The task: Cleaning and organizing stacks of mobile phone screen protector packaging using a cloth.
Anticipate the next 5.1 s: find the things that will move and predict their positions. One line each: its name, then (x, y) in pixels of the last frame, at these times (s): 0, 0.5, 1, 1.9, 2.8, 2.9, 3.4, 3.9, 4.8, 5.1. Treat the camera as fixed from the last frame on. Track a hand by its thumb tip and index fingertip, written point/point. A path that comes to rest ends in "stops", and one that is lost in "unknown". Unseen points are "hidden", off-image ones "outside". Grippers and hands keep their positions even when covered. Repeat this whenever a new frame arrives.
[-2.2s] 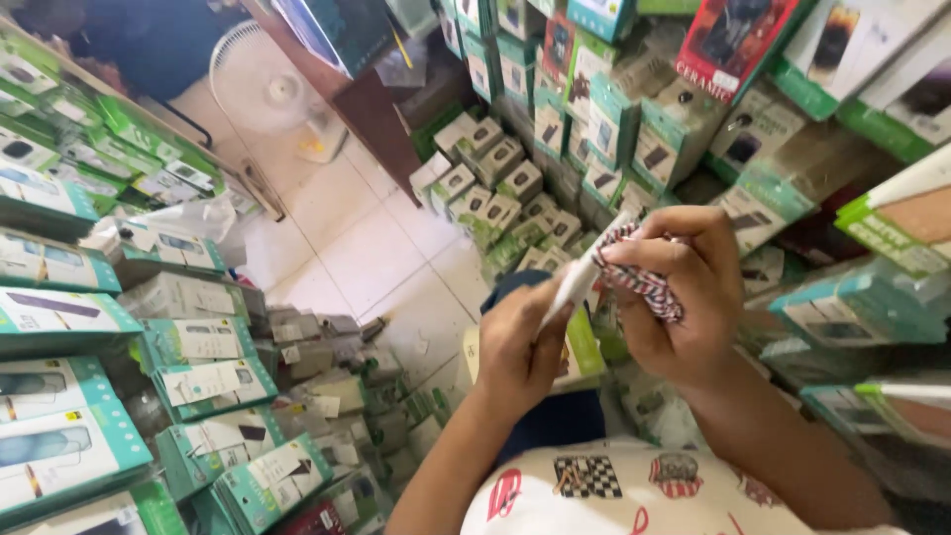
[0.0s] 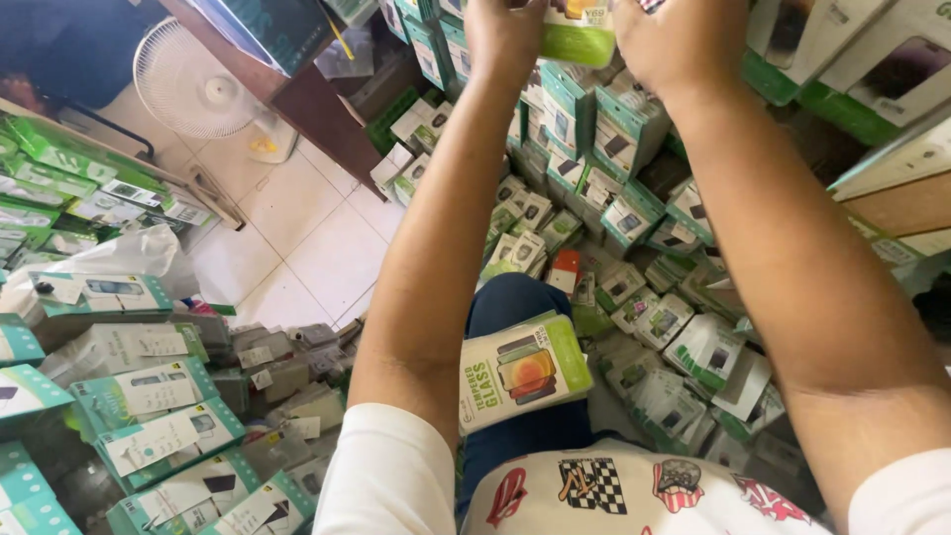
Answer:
red and white checkered cloth: (648, 4) (636, 122) (657, 326) (642, 372) (657, 354) (666, 358) (558, 372) (583, 366) (599, 362) (604, 360)
green and white tempered glass package: (520, 370) (520, 370) (521, 379) (532, 357) (569, 358) (580, 332) (502, 327) (506, 321) stops
right hand: outside (619, 130)/(629, 78) (636, 322)/(627, 286) (607, 391)/(647, 319) (623, 386)/(617, 305) (627, 359)/(631, 320) (544, 415)/(532, 412) (567, 395)/(554, 393) (566, 384)/(572, 373) (567, 383)/(578, 378)

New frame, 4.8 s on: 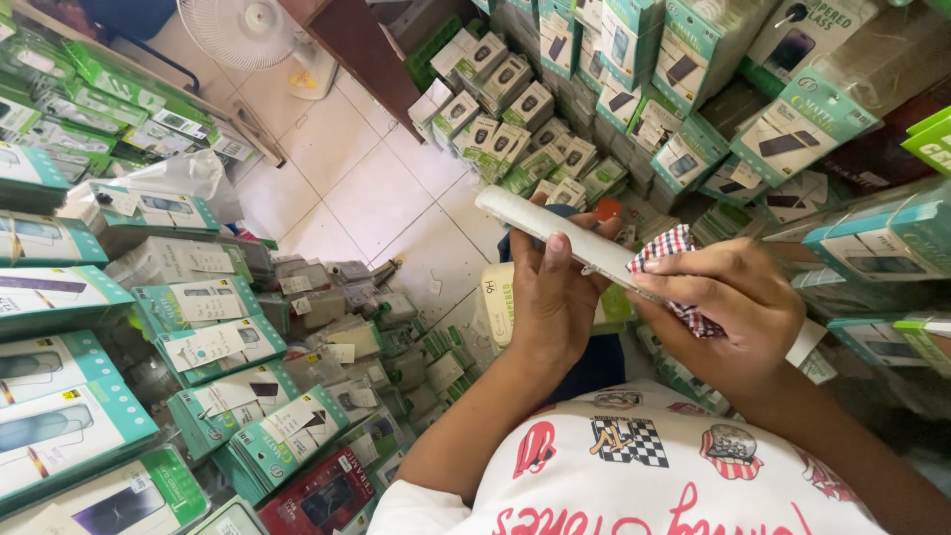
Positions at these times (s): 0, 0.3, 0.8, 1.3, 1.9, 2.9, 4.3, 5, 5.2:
red and white checkered cloth: (672, 270) (677, 270) (653, 282) (617, 250) (618, 229) (593, 273) (871, 178) (770, 233) (879, 202)
green and white tempered glass package: (568, 241) (571, 241) (550, 226) (580, 246) (597, 255) (545, 215) (627, 292) (684, 280) (655, 260)
left hand: (559, 241)/(540, 196) (564, 240)/(540, 193) (560, 246)/(598, 209) (537, 241)/(598, 220) (546, 232)/(618, 236) (482, 207)/(590, 196) (652, 286)/(632, 235) (662, 311)/(656, 293) (623, 300)/(629, 280)
right hand: (632, 294)/(642, 279) (633, 294)/(647, 286) (615, 310)/(631, 267) (617, 284)/(601, 251) (607, 241)/(601, 217) (580, 299)/(571, 277) outside/(950, 75) (784, 180)/(784, 184) (914, 146)/outside

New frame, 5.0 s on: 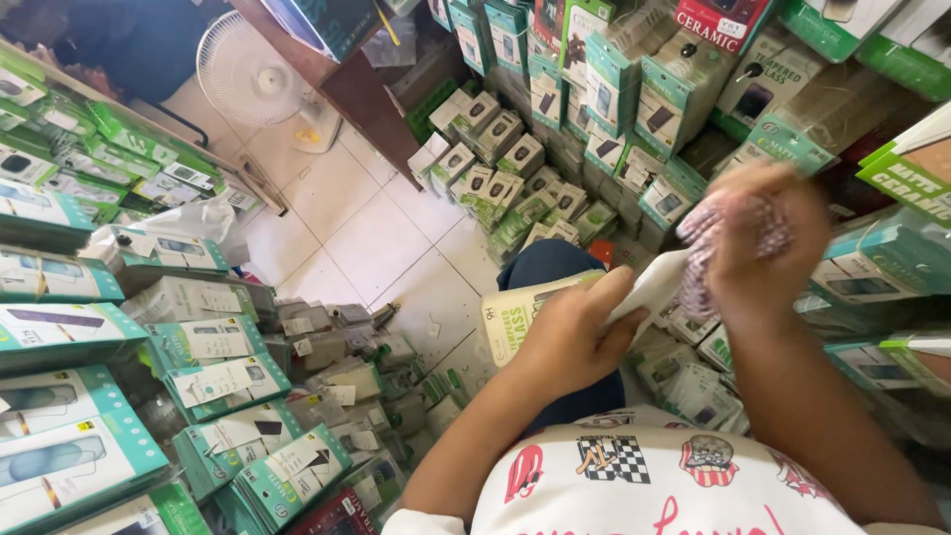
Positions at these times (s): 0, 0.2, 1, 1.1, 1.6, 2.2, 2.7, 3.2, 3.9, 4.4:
red and white checkered cloth: (719, 245) (805, 215) (682, 270) (643, 305) (682, 268) (727, 265) (654, 271) (657, 240) hidden hidden
green and white tempered glass package: (651, 290) (622, 271) (616, 271) (634, 265) (617, 267) (621, 301) (597, 267) (571, 201) outside (660, 0)
left hand: (634, 319)/(627, 302) (597, 308)/(601, 289) (613, 294)/(599, 317) (616, 297)/(603, 317) (609, 311)/(596, 311) (622, 303)/(606, 218) (615, 296)/(607, 245) (533, 179)/(526, 165) outside outside
right hand: (725, 200)/(726, 203) (825, 168)/(870, 149) (663, 278)/(692, 249) (627, 310)/(656, 283) (656, 272)/(693, 236) (666, 273)/(713, 217) (621, 271)/(634, 240) (612, 239)/(622, 189) unknown

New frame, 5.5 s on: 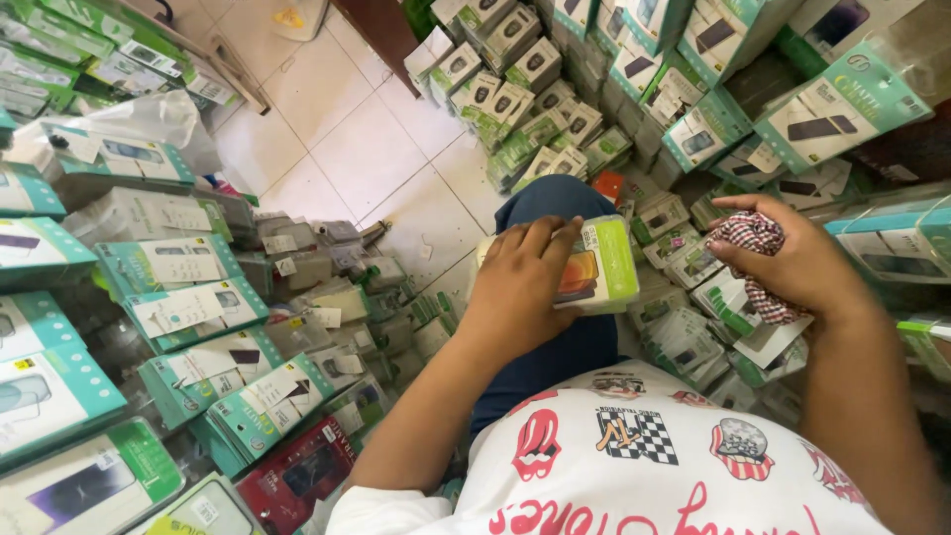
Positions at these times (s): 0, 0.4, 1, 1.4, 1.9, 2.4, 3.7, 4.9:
red and white checkered cloth: (750, 253) (753, 272) (666, 281) (587, 268) (653, 227) (595, 248) (605, 226) outside
green and white tempered glass package: (572, 267) (591, 269) (593, 172) (562, 155) (605, 214) (594, 170) (549, 178) (756, 225)
left hand: (567, 308)/(576, 219) (586, 312)/(601, 216) (542, 176)/(640, 155) (505, 189)/(583, 177) (519, 195)/(604, 196) (516, 200)/(618, 204) (509, 147)/(605, 176) (657, 242)/(695, 208)
right hand: (717, 257)/(718, 205) (706, 274)/(702, 239) (629, 283)/(631, 263) (587, 269)/(593, 234) (614, 228)/(625, 203) (581, 221)/(586, 190) (573, 244)/(565, 202) outside

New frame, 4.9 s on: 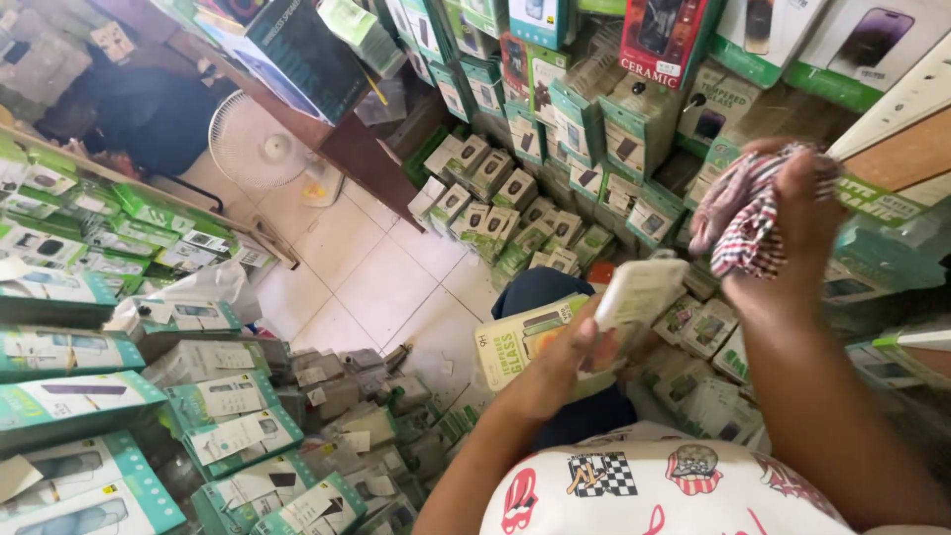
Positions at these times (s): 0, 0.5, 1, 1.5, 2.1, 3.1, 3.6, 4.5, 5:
red and white checkered cloth: (755, 211) (696, 256) (656, 292) (620, 256) (568, 294) (612, 21) (633, 115) (662, 246) (676, 311)
green and white tempered glass package: (630, 309) (613, 340) (597, 300) (586, 301) (535, 237) (573, 1) (575, 8) hidden hidden
green and white tempered glass package: (532, 343) (532, 343) (532, 343) (532, 343) (532, 343) (532, 343) (532, 343) (532, 343) (488, 312)
left hand: (595, 330)/(631, 299) (613, 367)/(632, 291) (602, 307)/(567, 254) (593, 322)/(603, 309) (536, 267)/(549, 235) (591, 4)/outside (591, 19)/outside (568, 289)/(559, 228) (560, 384)/(544, 319)
right hand: (792, 174)/(758, 165) (678, 245)/(685, 228) (626, 288)/(640, 241) (604, 263)/(601, 233) (532, 321)/(541, 251) outside unknown

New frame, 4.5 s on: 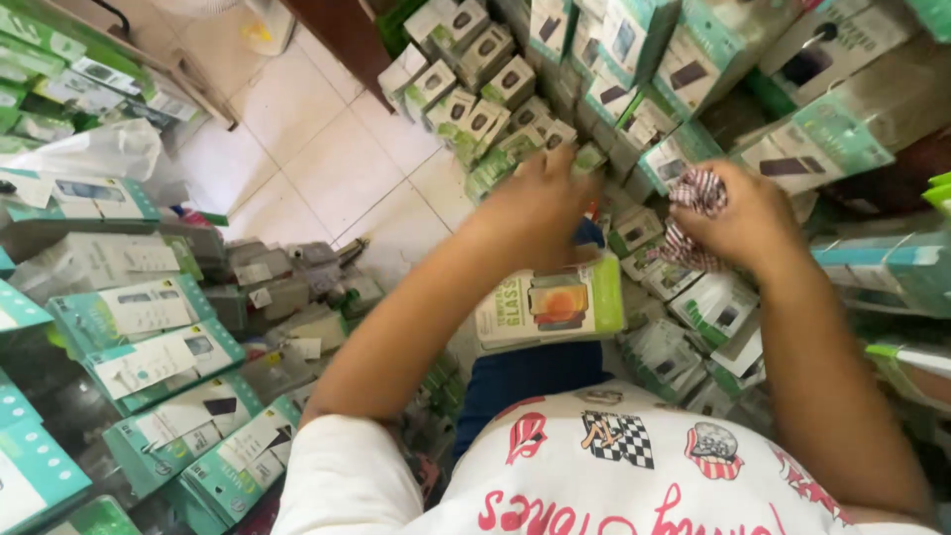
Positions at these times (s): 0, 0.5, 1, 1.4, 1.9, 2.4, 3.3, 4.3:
red and white checkered cloth: (694, 211) (691, 287) (701, 320) (759, 313) (623, 316) (620, 312) (606, 308) (621, 270)
green and white tempered glass package: (550, 302) (554, 331) (606, 327) (674, 264) (603, 236) (588, 275) (629, 241) (601, 301)
left hand: (582, 251)/(583, 174) (557, 360)/(550, 286) (597, 371)/(604, 267) (632, 306)/(583, 211) (537, 248)/(603, 214) (531, 239)/(619, 250) (595, 315)/(630, 266) (560, 247)/(612, 245)
right hand: (679, 219)/(689, 182) (673, 290)/(681, 254) (661, 339)/(666, 292) (692, 291)/(730, 267) (603, 314)/(635, 276) (616, 309)/(618, 294) (573, 302)/(628, 268) (591, 281)/(591, 249)

